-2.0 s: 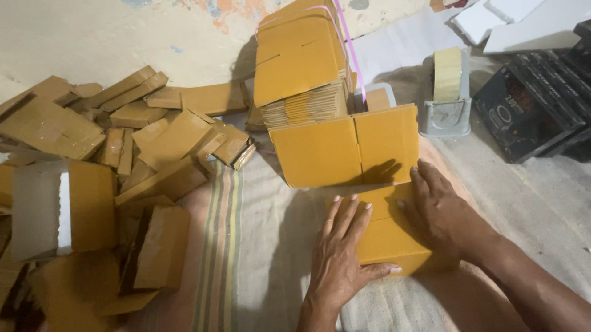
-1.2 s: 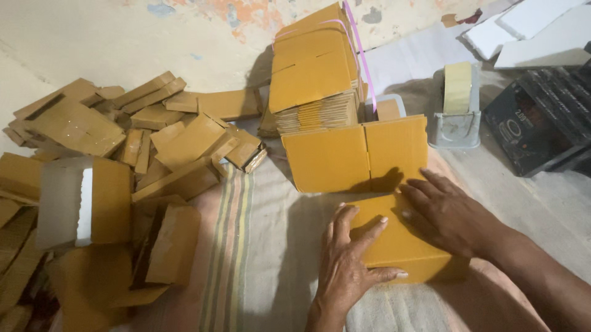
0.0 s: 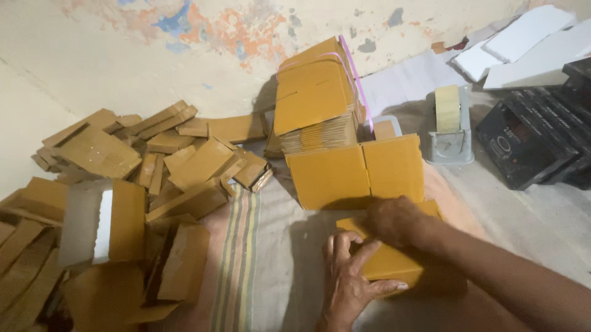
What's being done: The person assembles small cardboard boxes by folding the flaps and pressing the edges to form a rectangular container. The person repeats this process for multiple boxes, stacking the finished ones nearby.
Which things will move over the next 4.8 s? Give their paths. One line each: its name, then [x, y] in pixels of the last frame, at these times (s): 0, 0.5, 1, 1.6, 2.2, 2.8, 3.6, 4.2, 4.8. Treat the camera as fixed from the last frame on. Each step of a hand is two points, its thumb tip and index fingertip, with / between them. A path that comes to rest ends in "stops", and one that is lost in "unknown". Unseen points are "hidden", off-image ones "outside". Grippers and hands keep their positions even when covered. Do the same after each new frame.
left hand: [403, 291]/[378, 244] [400, 278]/[378, 237] [386, 223]/[381, 202] [394, 211]/[388, 216] [358, 233]/[346, 213] [393, 294]/[372, 237] [388, 293]/[362, 234] [372, 292]/[358, 234] [377, 256]/[358, 228]
right hand: [365, 230]/[371, 227] [384, 224]/[389, 210] [404, 241]/[417, 202] [397, 238]/[407, 209] [390, 228]/[397, 201] [404, 273]/[407, 217] [405, 289]/[401, 229] [367, 288]/[368, 240] [427, 254]/[425, 215]

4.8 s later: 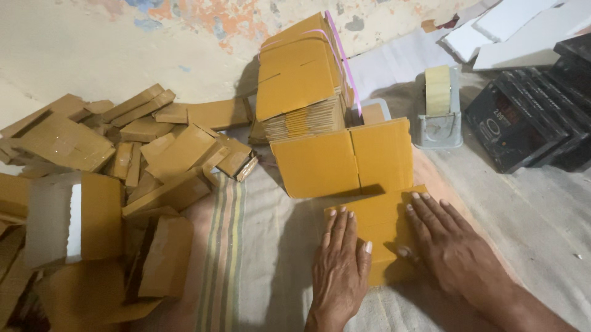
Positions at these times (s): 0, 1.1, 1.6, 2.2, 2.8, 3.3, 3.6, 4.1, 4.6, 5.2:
small brown cardboard box: [388, 235] [387, 241] [395, 251] [381, 231] [383, 216] [388, 231] [386, 231] [388, 236] [388, 244] [390, 244]
left hand: [366, 244]/[346, 216] [323, 214]/[336, 211] [309, 210]/[328, 212] [308, 195]/[326, 192] [342, 180]/[335, 179] [350, 208]/[337, 203] [350, 213]/[340, 201] [346, 218]/[337, 200] [329, 241]/[348, 219] [338, 244]/[344, 225]
right hand: [416, 240]/[413, 202] [421, 217]/[409, 184] [425, 193]/[408, 208] [428, 178]/[401, 189] [421, 166]/[422, 190] [436, 198]/[418, 199] [415, 202]/[410, 199] [421, 209]/[412, 200] [448, 226]/[406, 212] [462, 241]/[413, 224]

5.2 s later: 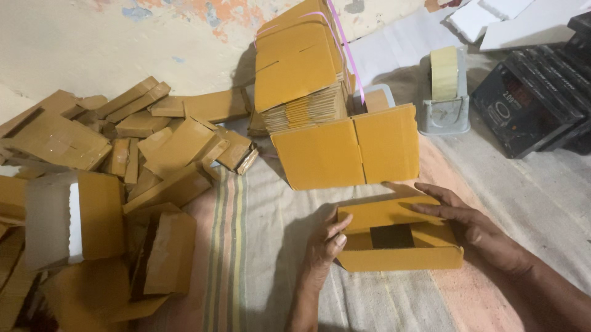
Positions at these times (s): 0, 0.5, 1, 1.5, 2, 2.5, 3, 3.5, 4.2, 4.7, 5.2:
small brown cardboard box: [396, 234] [396, 234] [394, 233] [393, 233] [391, 225] stops
left hand: [344, 235]/[348, 216] [344, 255]/[361, 226] [348, 237]/[335, 216] [352, 236]/[349, 221] [349, 224]/[340, 204] [352, 217]/[339, 196] [372, 201]/[362, 202] [354, 199]/[348, 194] [355, 197]/[350, 204] [358, 195]/[354, 199] [381, 208]/[378, 197]
right hand: [471, 230]/[420, 213] [436, 261]/[412, 235] [426, 232]/[419, 211] [427, 233]/[416, 220] [409, 213]/[410, 194] [361, 219]/[361, 188] [386, 213]/[389, 179] [367, 223]/[363, 191] [389, 205]/[398, 177] [377, 211]/[386, 192] [394, 203]/[398, 192]

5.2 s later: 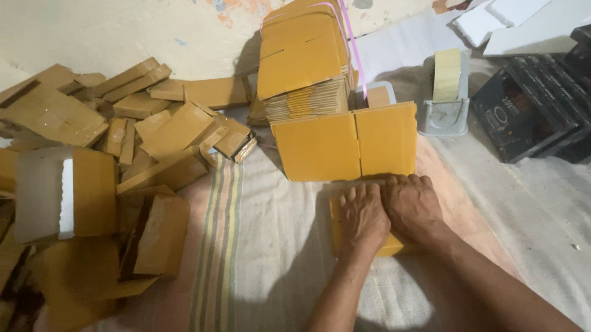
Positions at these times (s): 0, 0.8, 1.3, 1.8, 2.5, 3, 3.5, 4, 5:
left hand: [374, 204]/[373, 194] [370, 193]/[365, 193] [363, 181]/[359, 192] [358, 183]/[355, 198] [346, 179]/[355, 196] [349, 174]/[351, 187] [341, 171]/[345, 195] [361, 181]/[355, 195] [375, 257]/[348, 212]
right hand: [388, 201]/[392, 190] [386, 200]/[393, 191] [379, 202]/[388, 192] [367, 199]/[369, 189] [375, 203]/[384, 196] [367, 197]/[368, 192] [355, 206]/[359, 192] [387, 193]/[393, 186] [391, 257]/[400, 205]

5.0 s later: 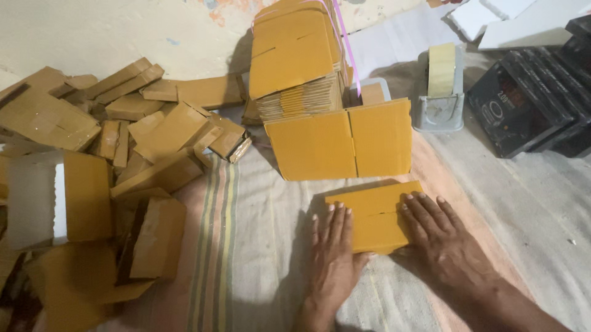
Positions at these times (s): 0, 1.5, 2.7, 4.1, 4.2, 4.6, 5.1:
left hand: [373, 254]/[345, 210] [369, 206]/[352, 187] [360, 195]/[343, 189] [354, 201]/[315, 194] [354, 206]/[321, 201] [350, 214]/[327, 202] [347, 210]/[343, 203]
right hand: [388, 255]/[397, 203] [385, 229]/[383, 202] [367, 200]/[388, 190] [391, 203]/[402, 184] [392, 201]/[400, 184] [394, 207]/[429, 186] [398, 199]/[427, 181]

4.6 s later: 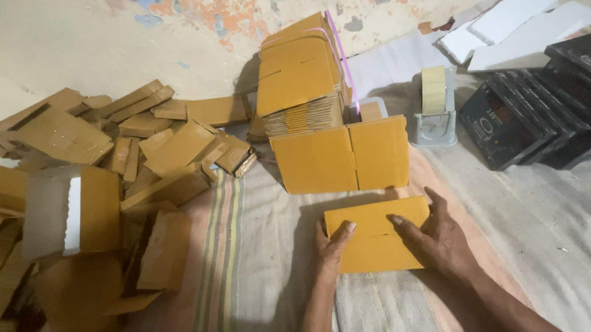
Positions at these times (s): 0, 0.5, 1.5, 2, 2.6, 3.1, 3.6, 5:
small brown cardboard box: [381, 235] [381, 231] [381, 233] [380, 233] [379, 214] [380, 248] stops
left hand: [351, 227]/[329, 215] [349, 222]/[345, 216] [333, 220]/[329, 218] [337, 222]/[324, 220] [352, 232]/[334, 201] [326, 263]/[338, 237] [376, 232]/[345, 213] [364, 236]/[345, 224]
right hand: [394, 217]/[427, 198] [398, 210]/[426, 193] [358, 233]/[362, 187] [380, 232]/[396, 190] [408, 223]/[406, 192] [400, 253]/[405, 226] [389, 224]/[397, 204] [382, 232]/[399, 212]

